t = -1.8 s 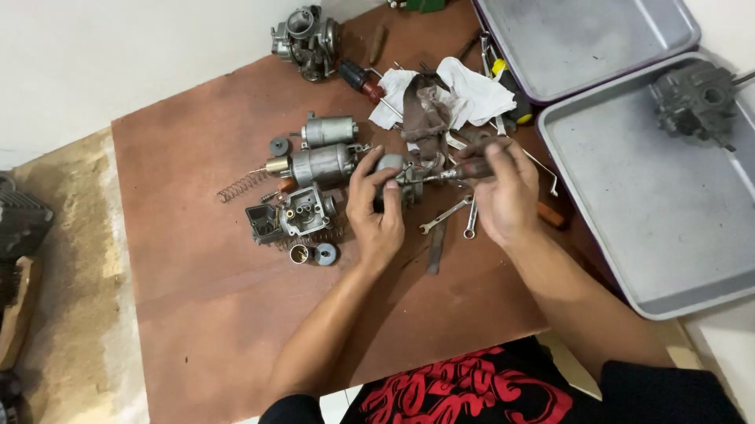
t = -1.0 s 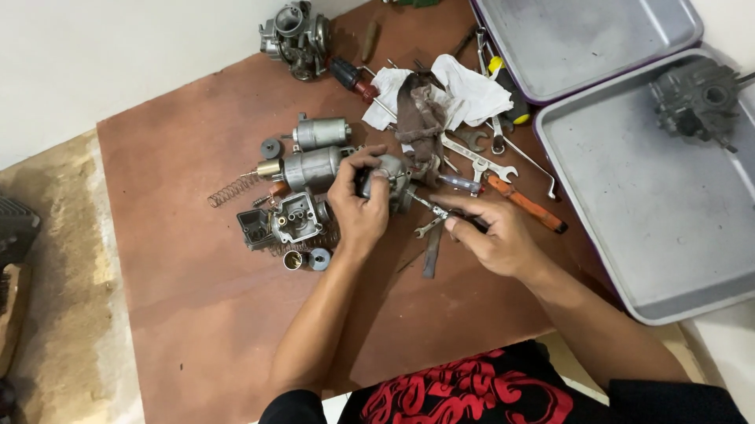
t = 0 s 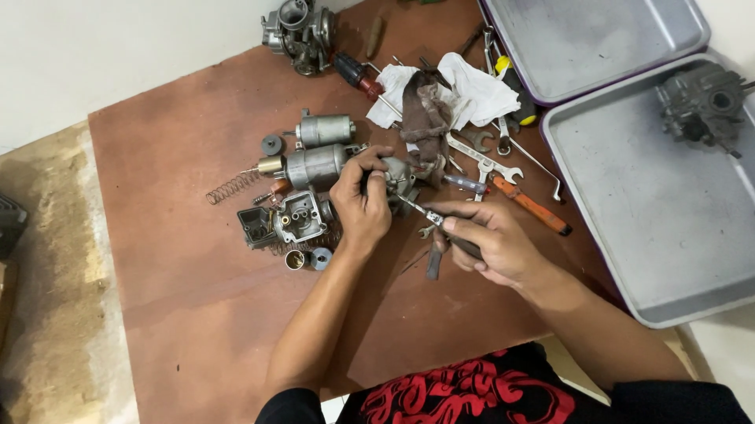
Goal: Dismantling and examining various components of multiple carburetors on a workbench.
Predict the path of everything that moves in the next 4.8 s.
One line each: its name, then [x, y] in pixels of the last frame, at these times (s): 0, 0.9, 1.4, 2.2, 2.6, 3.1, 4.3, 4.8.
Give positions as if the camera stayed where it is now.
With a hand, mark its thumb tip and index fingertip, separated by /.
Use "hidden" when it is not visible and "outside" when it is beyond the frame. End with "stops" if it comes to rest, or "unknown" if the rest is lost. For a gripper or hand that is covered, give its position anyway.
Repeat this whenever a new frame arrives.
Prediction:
screwdriver with dark brown handle: [449, 230] [431, 226] [437, 224] [453, 219] [449, 224] [441, 236] [438, 215] [447, 226]
left hand: [378, 168]/[386, 172] [378, 169]/[390, 174] [376, 171]/[391, 176] [390, 174]/[398, 158] [401, 165]/[412, 162] [392, 168]/[416, 172] [388, 161]/[414, 162] [383, 164]/[414, 160]
right hand: [450, 221]/[430, 199] [430, 234]/[415, 205] [429, 227]/[411, 205] [445, 228]/[439, 203] [447, 231]/[436, 214] [438, 233]/[417, 212] [446, 224]/[424, 194] [440, 224]/[422, 199]

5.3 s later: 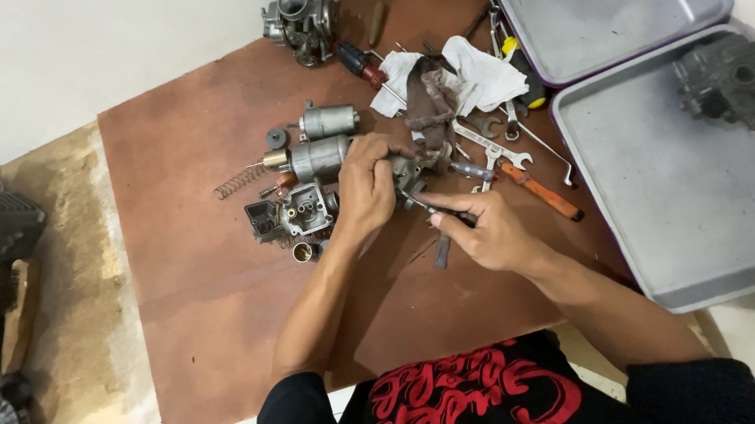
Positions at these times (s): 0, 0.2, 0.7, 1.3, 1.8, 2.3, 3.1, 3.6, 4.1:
grey metal carburetor with closed float bowl: [405, 178] [407, 175] [409, 175] [410, 170] [410, 167] [395, 163] stops
screwdriver with dark brown handle: [448, 216] [451, 216] [447, 211] [444, 191] [460, 177] [433, 166] stops
left hand: [380, 157]/[410, 157] [385, 156]/[415, 158] [382, 153]/[418, 152] [384, 150]/[416, 139] [383, 140]/[411, 136] [356, 144]/[398, 124] [368, 135]/[397, 117] stops
right hand: [438, 220]/[422, 204] [440, 222]/[425, 204] [443, 212]/[442, 199] [445, 192]/[453, 183] [462, 176]/[465, 168] [410, 175]/[414, 166] [416, 176]/[421, 164] [407, 179]/[415, 164] [417, 176]/[420, 164]

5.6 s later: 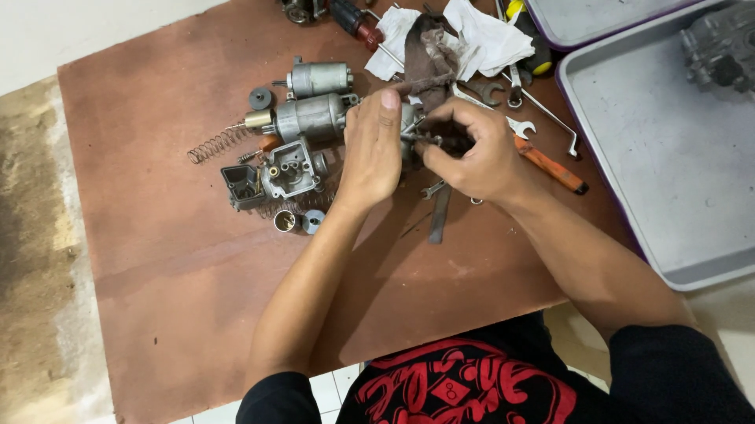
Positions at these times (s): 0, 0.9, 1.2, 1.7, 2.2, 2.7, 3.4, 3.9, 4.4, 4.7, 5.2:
screwdriver with dark brown handle: [446, 141] [447, 138] [447, 139] [447, 140] [448, 143] [450, 139] [459, 171] [466, 161] [512, 129] [478, 118] [449, 134]
left hand: [386, 93]/[411, 87] [391, 94]/[408, 83] [389, 94]/[409, 83] [389, 93]/[412, 84] [391, 91]/[413, 82] [390, 92]/[409, 81] [391, 89]/[409, 85] [390, 96]/[408, 94] [391, 95]/[405, 117] [384, 90]/[407, 114] [390, 91]/[401, 84]
right hand: [425, 149]/[428, 132] [429, 143]/[433, 137] [429, 147]/[433, 132] [428, 147]/[432, 132] [433, 149]/[430, 131] [428, 148]/[428, 133] [465, 185]/[466, 181] [486, 175]/[467, 162] [509, 147]/[492, 128] [443, 158]/[461, 101] [419, 163]/[426, 104]

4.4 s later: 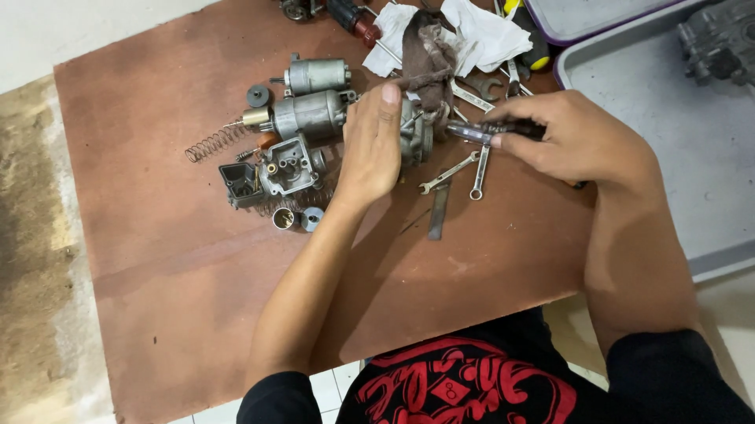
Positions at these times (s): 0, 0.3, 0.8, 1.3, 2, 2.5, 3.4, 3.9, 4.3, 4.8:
grey metal carburetor with closed float bowl: [412, 131] [407, 131] [409, 129] [405, 130] [409, 129] [404, 129] [397, 132] [398, 131] [402, 141] [405, 153]
screwdriver with dark brown handle: [510, 127] [476, 116] [447, 132] [482, 115] [486, 73] [449, 84] [434, 120] [438, 104] [442, 54] [404, 57]
left hand: [388, 93]/[403, 115] [381, 87]/[404, 113] [388, 89]/[399, 83] [388, 86]/[399, 99] [383, 95]/[396, 110] [372, 102]/[401, 97] [308, 79]/[376, 65] [333, 80]/[392, 72] [329, 99]/[370, 80] [333, 118]/[387, 107]
right hand: [506, 145]/[489, 126] [441, 156]/[459, 99] [417, 161]/[423, 102] [482, 135]/[476, 91] [480, 83]/[475, 57] [441, 93]/[431, 85] [418, 152]/[394, 111] [404, 132]/[402, 90] [449, 31]/[433, 26] [407, 49]/[391, 45]

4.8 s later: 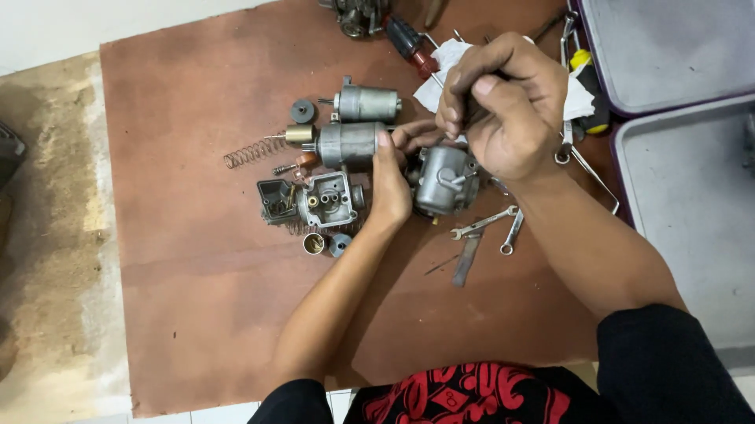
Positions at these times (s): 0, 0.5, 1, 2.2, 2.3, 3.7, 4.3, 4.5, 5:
screwdriver with dark brown handle: [477, 99] [453, 118] [445, 112] [457, 82] [453, 78] [440, 76] [560, 147] [602, 148] [556, 165]
left hand: [378, 136]/[432, 126] [383, 144]/[435, 136] [383, 147]/[437, 143] [417, 168]/[453, 133] [433, 193]/[458, 134] [469, 218]/[450, 154] [445, 186]/[454, 148] [444, 183]/[450, 146] [446, 172]/[441, 134]
right hand: [480, 89]/[466, 85] [457, 105]/[444, 104] [444, 105]/[432, 99] [462, 142]/[501, 139] [456, 141]/[496, 136] [465, 146]/[471, 139] [543, 164]/[558, 140] [571, 160]/[603, 117] [562, 156]/[562, 147]

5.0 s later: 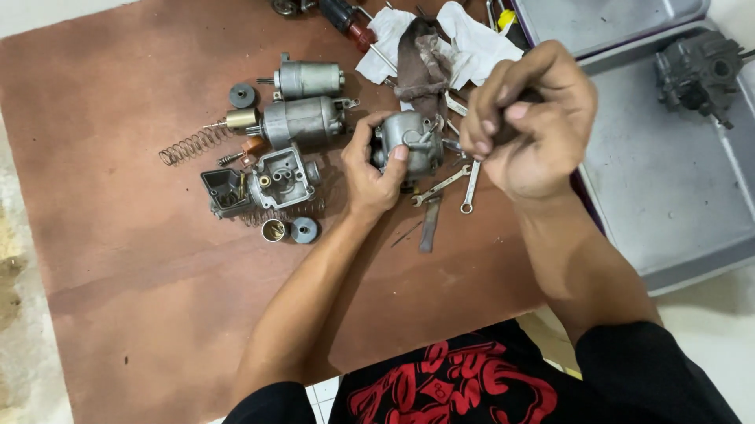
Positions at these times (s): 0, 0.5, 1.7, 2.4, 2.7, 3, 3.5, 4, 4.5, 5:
screwdriver with dark brown handle: [507, 120] [483, 116] [456, 141] [454, 149] [460, 140] [458, 131] stops
right hand: [511, 111]/[511, 101] [471, 119]/[467, 111] [434, 161]/[441, 126] [474, 144]/[439, 136] [446, 162]/[447, 127] [441, 174]/[455, 112] [467, 162]/[449, 113] [457, 142]/[453, 113] [442, 153]/[455, 115] [437, 160]/[454, 106]

